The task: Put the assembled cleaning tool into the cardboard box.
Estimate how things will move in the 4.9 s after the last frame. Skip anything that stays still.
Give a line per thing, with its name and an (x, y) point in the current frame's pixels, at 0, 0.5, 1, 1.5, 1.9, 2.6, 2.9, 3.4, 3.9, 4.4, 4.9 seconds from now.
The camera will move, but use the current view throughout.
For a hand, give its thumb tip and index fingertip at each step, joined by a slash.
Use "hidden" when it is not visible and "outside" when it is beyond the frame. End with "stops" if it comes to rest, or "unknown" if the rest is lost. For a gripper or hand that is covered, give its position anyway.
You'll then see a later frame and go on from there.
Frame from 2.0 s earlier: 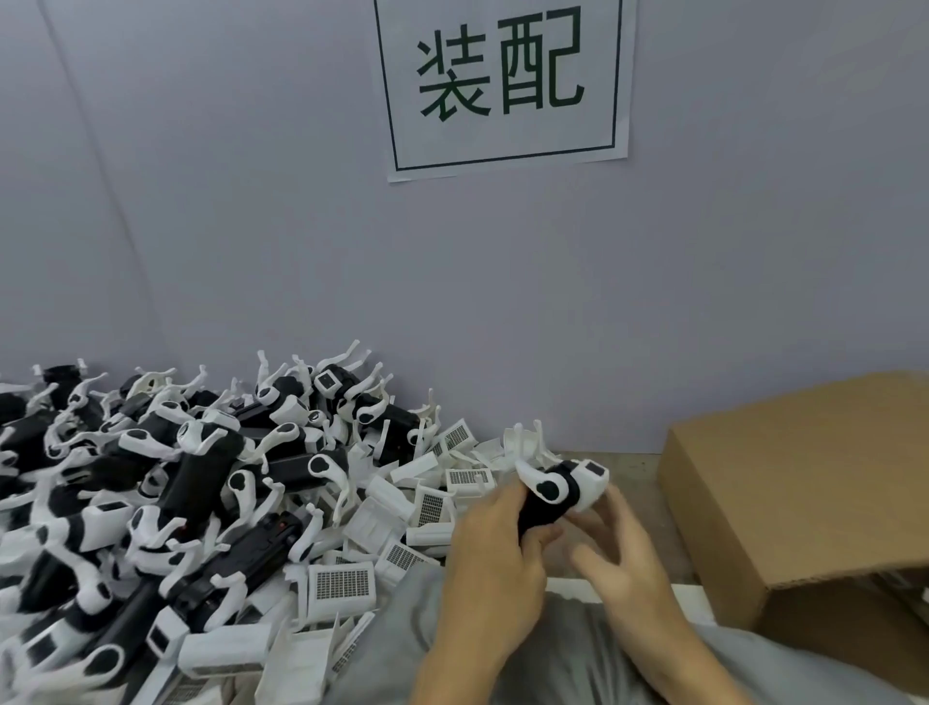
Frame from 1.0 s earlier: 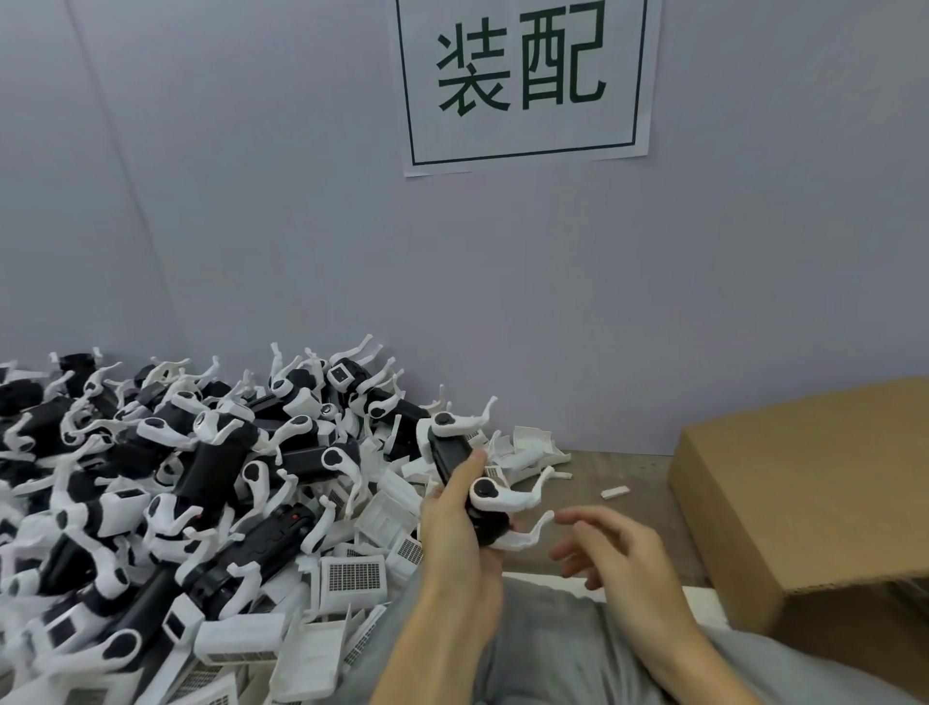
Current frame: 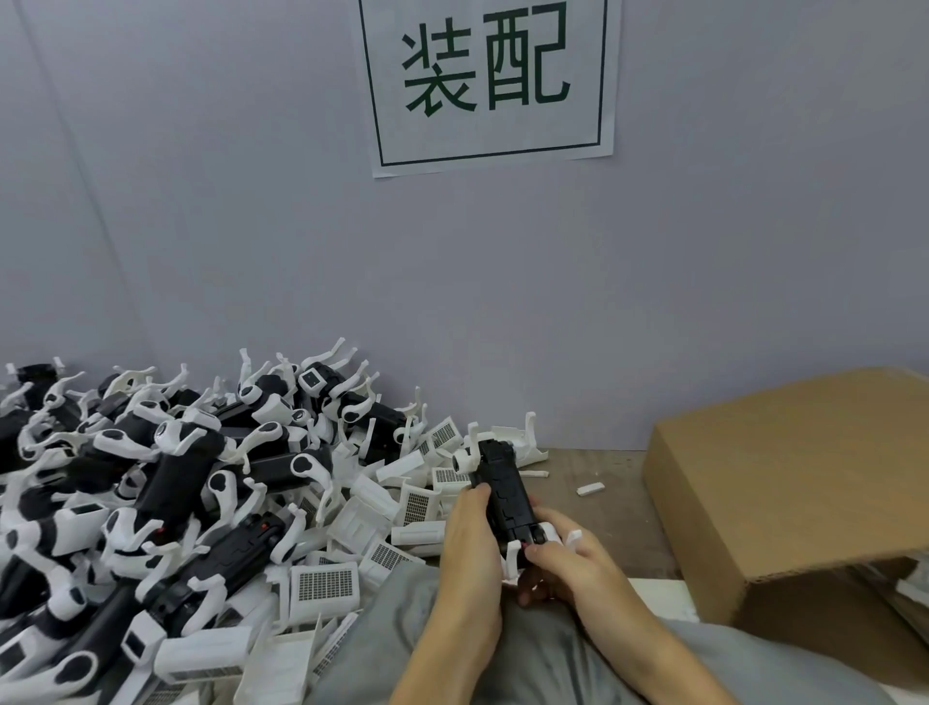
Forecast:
black and white robot dog body: (507, 497) (516, 491) (512, 494) (515, 496) (517, 492) (373, 477) (355, 481) (466, 477) (510, 499) (515, 504) (519, 496)
white grille cover: (418, 507) (418, 507) (418, 507) (418, 507) (418, 507) (450, 480) (456, 468) (577, 516) (602, 487) (532, 508) (536, 508)
left hand: (488, 482)/(514, 502) (495, 485)/(526, 480) (494, 486)/(523, 496) (496, 487)/(526, 495) (494, 483)/(526, 485) (356, 448)/(386, 434) (343, 443)/(359, 432) (486, 452)/(469, 459) (543, 498)/(518, 491) (510, 491)/(529, 489) (504, 480)/(524, 467)
right hand: (517, 548)/(501, 507) (519, 532)/(503, 502) (530, 558)/(500, 509) (524, 546)/(504, 507) (530, 547)/(504, 502) (434, 501)/(427, 492) (448, 476)/(437, 482) (559, 503)/(566, 506) (579, 510)/(567, 463) (537, 543)/(519, 444) (511, 529)/(521, 447)

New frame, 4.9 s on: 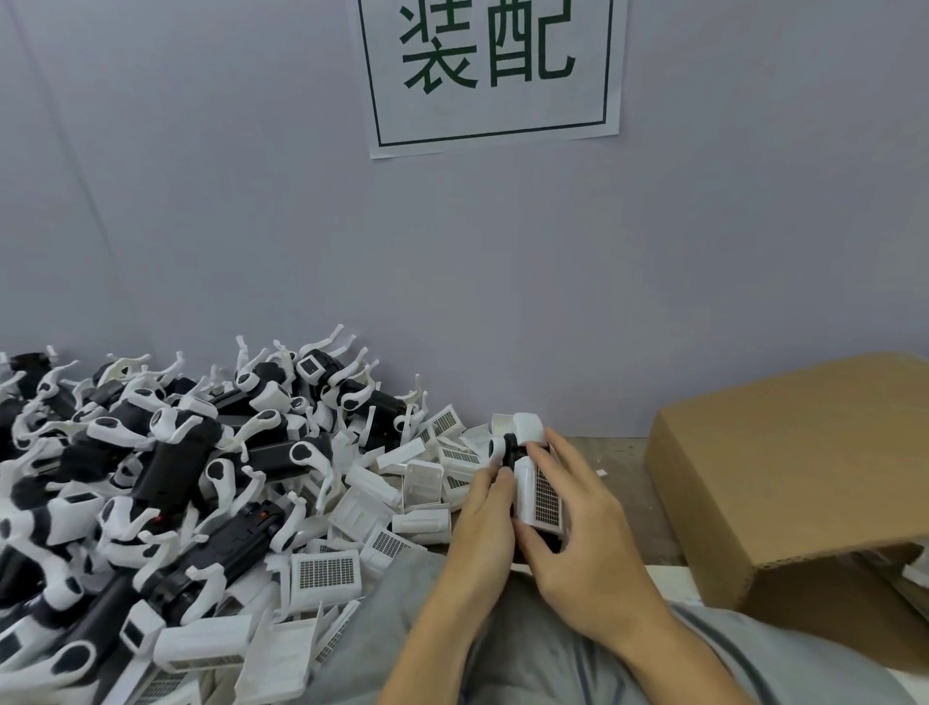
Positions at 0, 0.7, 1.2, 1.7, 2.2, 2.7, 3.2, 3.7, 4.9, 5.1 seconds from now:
black and white robot dog body: (523, 484) (535, 489) (550, 488) (533, 488) (529, 478) (533, 468) (483, 475) (479, 463) (499, 470) (489, 465)
white grille cover: (540, 496) (537, 496) (550, 494) (533, 492) (530, 477) (535, 468) hidden hidden hidden (466, 456)
left hand: (507, 468)/(527, 455) (523, 465)/(533, 456) (541, 467)/(551, 454) (524, 462)/(546, 467) (528, 474)/(540, 459) (531, 477)/(538, 459) (471, 444)/(513, 458) (458, 456)/(517, 455) (474, 457)/(504, 455) (475, 455)/(470, 436)
right hand: (515, 516)/(524, 435) (517, 520)/(513, 434) (559, 461)/(529, 463) (547, 464)/(529, 462) (544, 473)/(524, 466) (542, 468)/(530, 456) (537, 484)/(517, 450) (503, 501)/(512, 485) (516, 518)/(494, 477) (560, 483)/(546, 454)

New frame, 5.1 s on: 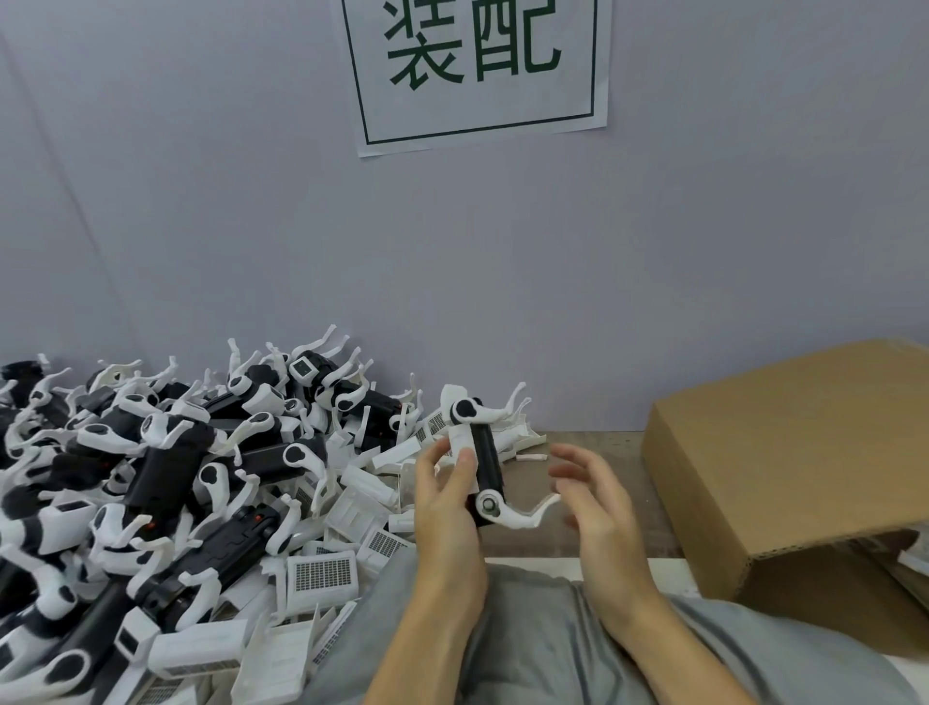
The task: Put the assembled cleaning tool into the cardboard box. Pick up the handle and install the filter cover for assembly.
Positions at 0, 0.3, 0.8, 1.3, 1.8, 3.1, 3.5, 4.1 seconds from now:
black and white robot dog body: (483, 462) (506, 453) (539, 459) (514, 488) (928, 213) hidden hidden hidden
white grille cover: (460, 454) (505, 455) (550, 460) (521, 486) outside hidden hidden hidden
black and white robot dog body: (374, 419) (374, 419) (374, 419) (374, 419) (374, 419) (401, 361) (545, 424) (486, 478)
left hand: (470, 453)/(464, 433) (476, 434)/(495, 429) (455, 426)/(449, 431) (490, 437)/(490, 447) (451, 451)/(471, 440) unknown
right hand: (555, 479)/(540, 449) (505, 485)/(501, 453) (539, 493)/(526, 465) (522, 524)/(520, 465) outside (420, 335)/(402, 350) (556, 381)/(540, 391) (532, 455)/(515, 440)

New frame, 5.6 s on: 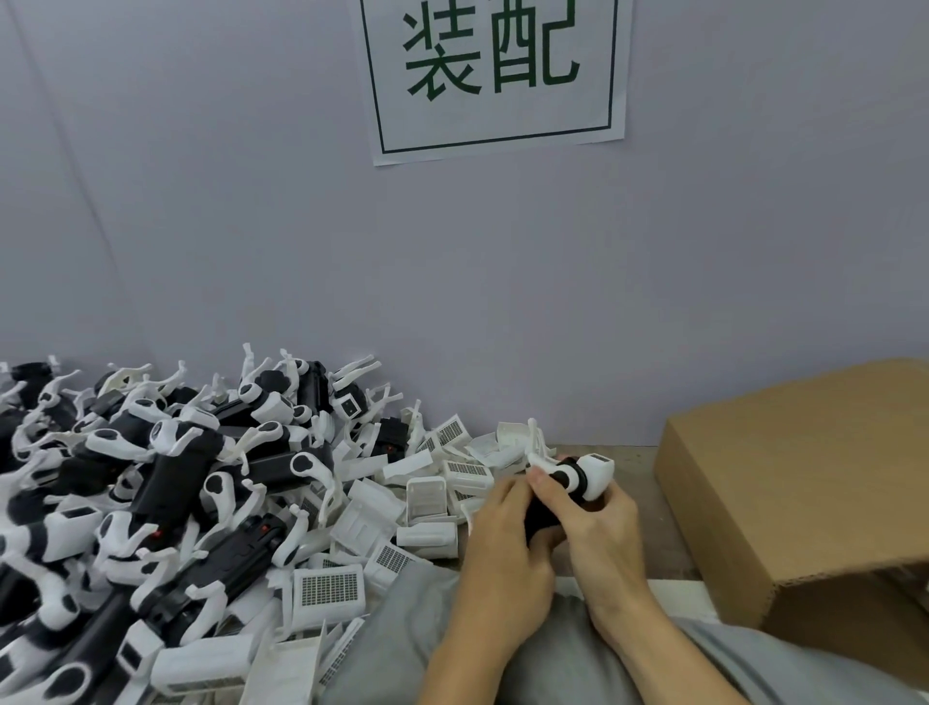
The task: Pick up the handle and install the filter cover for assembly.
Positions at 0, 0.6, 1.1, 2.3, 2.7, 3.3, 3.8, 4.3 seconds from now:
black and white robot dog body: (555, 497) (446, 500) (480, 486) (484, 489) (486, 488) (450, 484) (501, 455) (488, 467)
left hand: (549, 524)/(566, 486) (448, 450)/(463, 456) (452, 468)/(496, 477) (480, 477)/(491, 471) (482, 476)/(493, 470) (463, 463)/(446, 466) (486, 462)/(500, 449) (506, 450)/(520, 480)
right hand: (529, 475)/(540, 471) (528, 487)/(498, 492) (493, 518)/(481, 502) (493, 525)/(481, 498) (501, 529)/(482, 497) (518, 495)/(516, 458) (501, 488)/(502, 472) (508, 495)/(495, 470)

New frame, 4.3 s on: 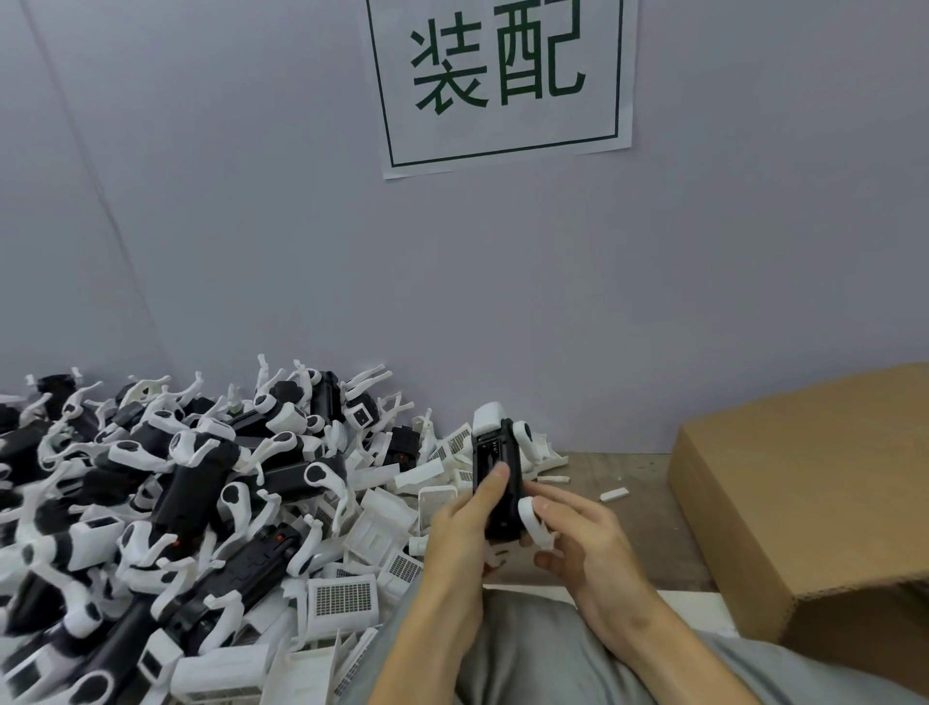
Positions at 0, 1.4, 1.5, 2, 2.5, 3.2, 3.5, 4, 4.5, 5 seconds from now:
black and white robot dog body: (499, 477) (470, 485) (477, 491) (532, 535) (530, 520) (535, 520) (533, 522) (520, 514) (534, 506) (509, 496)
white grille cover: hidden (558, 512) (564, 513) (542, 534) (532, 521) (535, 526) (533, 529) (519, 515) (533, 507) (510, 488)
left hand: (517, 460)/(531, 490) (495, 482)/(476, 466) (503, 489)/(484, 470) (543, 485)/(556, 486) (538, 503)/(543, 483) (523, 493)/(544, 496) (524, 495)/(545, 501) (510, 485)/(531, 497) (532, 500)/(545, 492) (524, 494)/(505, 491)
right hand: (519, 505)/(506, 480) (576, 493)/(576, 474) (575, 490)/(571, 460) (532, 492)/(561, 448) (548, 480)/(522, 502) (548, 487)/(519, 502) (540, 495)/(524, 498) (527, 500)/(506, 509) (541, 496)/(526, 497) (526, 498)/(524, 486)

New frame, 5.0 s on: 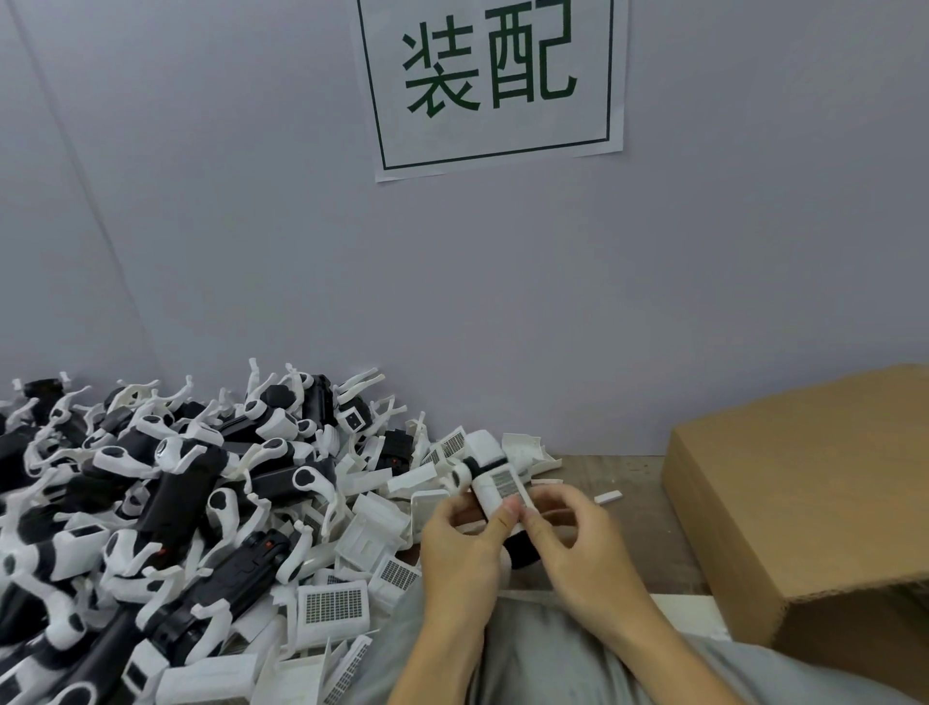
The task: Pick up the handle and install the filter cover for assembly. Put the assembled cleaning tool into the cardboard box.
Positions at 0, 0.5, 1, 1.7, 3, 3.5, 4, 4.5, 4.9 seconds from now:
black and white robot dog body: (502, 500) (542, 508) (530, 499) (503, 507) hidden hidden hidden hidden hidden
white grille cover: (502, 493) (548, 482) (532, 484) (505, 501) hidden hidden hidden hidden hidden
black and white robot dog body: (287, 484) (287, 484) (287, 484) (287, 484) (287, 484) (287, 484) (284, 479) (336, 355) (541, 487)
left hand: (517, 498)/(498, 495) (452, 475)/(458, 465) (436, 468)/(464, 466) (455, 475)/(473, 481) (471, 499)/(489, 500) (505, 523)/(514, 511) (303, 499)/(302, 468) (350, 357)/(354, 349) (515, 532)/(563, 452)
right hand: (519, 503)/(517, 491) (569, 487)/(547, 523) (559, 496)/(543, 476) (527, 535)/(511, 462) (798, 413)/(759, 396) (587, 574)/(557, 572) (581, 573)/(554, 576) (582, 568)/(555, 568) (596, 510)/(586, 492)

